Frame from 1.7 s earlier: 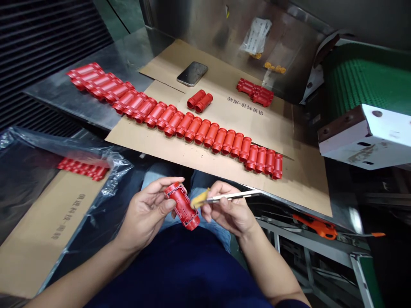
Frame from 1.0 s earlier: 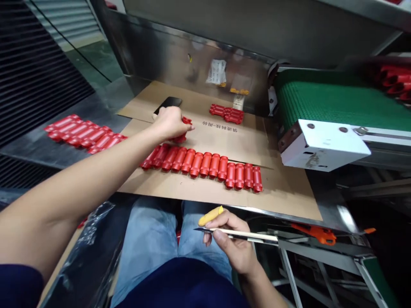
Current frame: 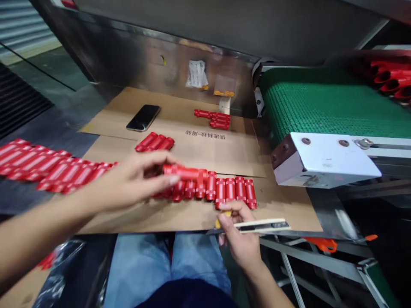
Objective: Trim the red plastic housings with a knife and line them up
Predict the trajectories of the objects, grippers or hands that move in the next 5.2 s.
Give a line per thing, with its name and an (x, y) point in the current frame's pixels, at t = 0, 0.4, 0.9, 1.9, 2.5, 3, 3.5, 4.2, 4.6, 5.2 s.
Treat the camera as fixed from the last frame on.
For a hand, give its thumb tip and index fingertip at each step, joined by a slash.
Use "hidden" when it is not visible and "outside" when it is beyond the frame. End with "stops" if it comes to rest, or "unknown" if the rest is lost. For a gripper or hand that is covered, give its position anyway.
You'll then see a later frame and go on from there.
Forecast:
cream-handled trimming knife: (252, 226) (203, 266) (197, 307) outside outside outside outside outside outside outside
red plastic housing: (189, 149) (151, 266) (134, 285) (123, 287) (125, 288) (126, 288) (126, 287) (117, 284) (97, 304) (96, 307)
right hand: (219, 216)/(217, 212) (166, 264)/(178, 266) (153, 294)/(161, 295) outside outside outside outside outside outside outside

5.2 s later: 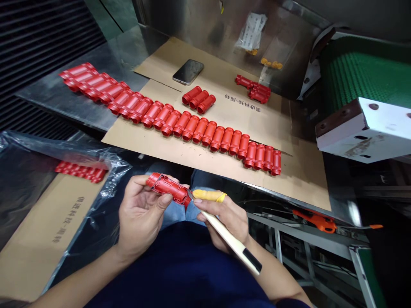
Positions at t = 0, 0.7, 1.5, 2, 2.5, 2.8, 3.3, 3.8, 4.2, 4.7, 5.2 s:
cream-handled trimming knife: (227, 237) (220, 245) (230, 232) (232, 236) (232, 252) (227, 243) (220, 249) (222, 250) (225, 270) (228, 230) (222, 235)
red plastic housing: (169, 188) (175, 186) (171, 186) (171, 188) (176, 189) (178, 200) (181, 203) (181, 203) (183, 199) (186, 193) (185, 194)
left hand: (174, 191)/(160, 183) (176, 181)/(169, 174) (172, 188)/(162, 173) (172, 187)/(162, 173) (173, 182)/(173, 172) (182, 184)/(196, 179) (186, 187)/(199, 183) (186, 187)/(198, 182) (186, 185)/(197, 182) (186, 193)/(178, 186) (189, 199)/(180, 192)
right hand: (201, 216)/(195, 201) (197, 213)/(186, 207) (203, 218)/(195, 204) (203, 220)/(196, 206) (197, 239)/(188, 233) (192, 247)/(185, 234) (186, 240)/(174, 230) (188, 239)/(177, 232) (182, 264)/(172, 263) (204, 210)/(199, 197) (198, 212)/(192, 199)

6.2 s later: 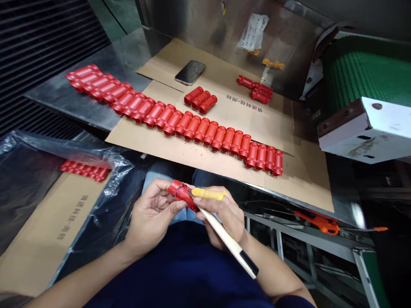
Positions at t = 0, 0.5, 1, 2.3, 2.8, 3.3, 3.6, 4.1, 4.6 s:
cream-handled trimming knife: (225, 238) (224, 235) (228, 235) (231, 239) (234, 239) (230, 238) (228, 236) (233, 236) (263, 210)
left hand: (187, 200)/(181, 193) (188, 199)/(180, 193) (187, 201)/(180, 193) (188, 201)/(181, 193) (187, 200)/(180, 193) (186, 201)/(179, 194) (186, 201)/(178, 194) (183, 197)/(176, 189) (181, 197)/(176, 182)
right hand: (200, 215)/(194, 202) (198, 215)/(193, 203) (203, 214)/(197, 201) (204, 218)/(197, 204) (206, 220)/(199, 205) (202, 217)/(196, 204) (200, 216)/(195, 204) (205, 216)/(199, 204) (230, 202)/(227, 205)

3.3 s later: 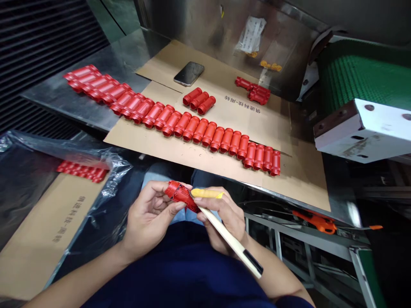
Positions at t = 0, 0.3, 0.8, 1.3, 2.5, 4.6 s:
cream-handled trimming knife: (228, 236) (227, 234) (231, 234) (261, 208) (226, 239) (216, 244)
left hand: (185, 201)/(178, 194) (185, 201)/(177, 194) (182, 197)/(175, 189) (180, 197)/(175, 182) (177, 184)/(186, 176) (185, 184)/(200, 182)
right hand: (201, 216)/(194, 203) (199, 215)/(194, 203) (204, 215)/(198, 203) (229, 201)/(225, 204) (192, 230)/(186, 219) (181, 231)/(174, 221)

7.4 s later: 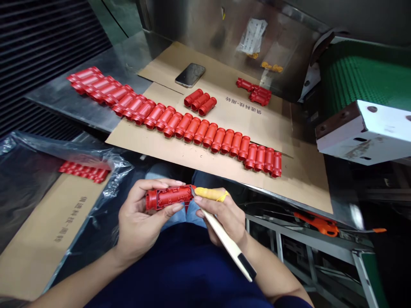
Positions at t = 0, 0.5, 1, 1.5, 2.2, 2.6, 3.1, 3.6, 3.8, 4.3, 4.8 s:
cream-handled trimming knife: (225, 239) (222, 241) (235, 227) (224, 243) (226, 247) (228, 243) (241, 213) (229, 244) (230, 243) (231, 240) (222, 255)
red plastic housing: (169, 198) (170, 195) (173, 195) (171, 203) (171, 205) (171, 204) (178, 196) (172, 199) (172, 199) (173, 199) (177, 196)
left hand: (183, 202)/(168, 190) (183, 200)/(169, 187) (178, 201)/(171, 184) (182, 206)/(177, 193) (183, 208)/(176, 195) (183, 209)/(178, 192) (180, 204)/(175, 176) (181, 206)/(170, 186) (181, 207)/(170, 187) (181, 208)/(173, 186) (179, 198)/(176, 170)
right hand: (201, 211)/(195, 196) (197, 213)/(190, 202) (204, 213)/(200, 204) (195, 216)/(187, 205) (199, 220)/(190, 210) (198, 216)/(189, 209) (207, 206)/(203, 198) (197, 218)/(188, 207) (198, 217)/(189, 206) (198, 221)/(192, 210) (194, 219)/(188, 217)

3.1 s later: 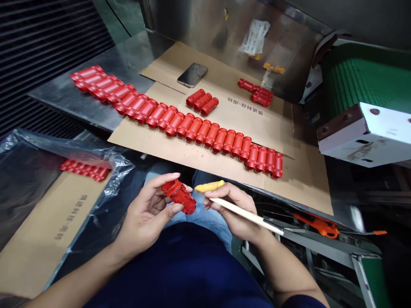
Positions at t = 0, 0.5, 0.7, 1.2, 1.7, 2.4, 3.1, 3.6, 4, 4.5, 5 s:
cream-handled trimming knife: (243, 213) (230, 244) (231, 244) (232, 240) (223, 255) (250, 224) (274, 221) (292, 216) (294, 207) (254, 188) (239, 211)
red plastic housing: (179, 196) (173, 198) (174, 199) (174, 199) (178, 196) (180, 195) (213, 100) (215, 105) stops
red plastic housing: (246, 86) (246, 86) (246, 86) (246, 86) (246, 86) (246, 86) (246, 86) (246, 86) (244, 74) (209, 181) (196, 193)
left hand: (182, 203)/(177, 176) (182, 206)/(172, 185) (182, 207)/(172, 186) (182, 208)/(175, 185) (181, 198)/(178, 170) (178, 196)/(176, 170) (219, 110)/(212, 97) (245, 94)/(242, 83) (257, 77)/(253, 71) (209, 184)/(206, 177) (184, 190)/(182, 192)
right hand: (209, 206)/(205, 198) (198, 218)/(190, 207) (200, 217)/(191, 206) (200, 221)/(194, 210) (195, 219)/(189, 217) (221, 200)/(218, 192) (247, 199)/(245, 191) (267, 195)/(264, 190) (271, 187)/(258, 191) (228, 180)/(228, 185) (213, 193)/(213, 205)

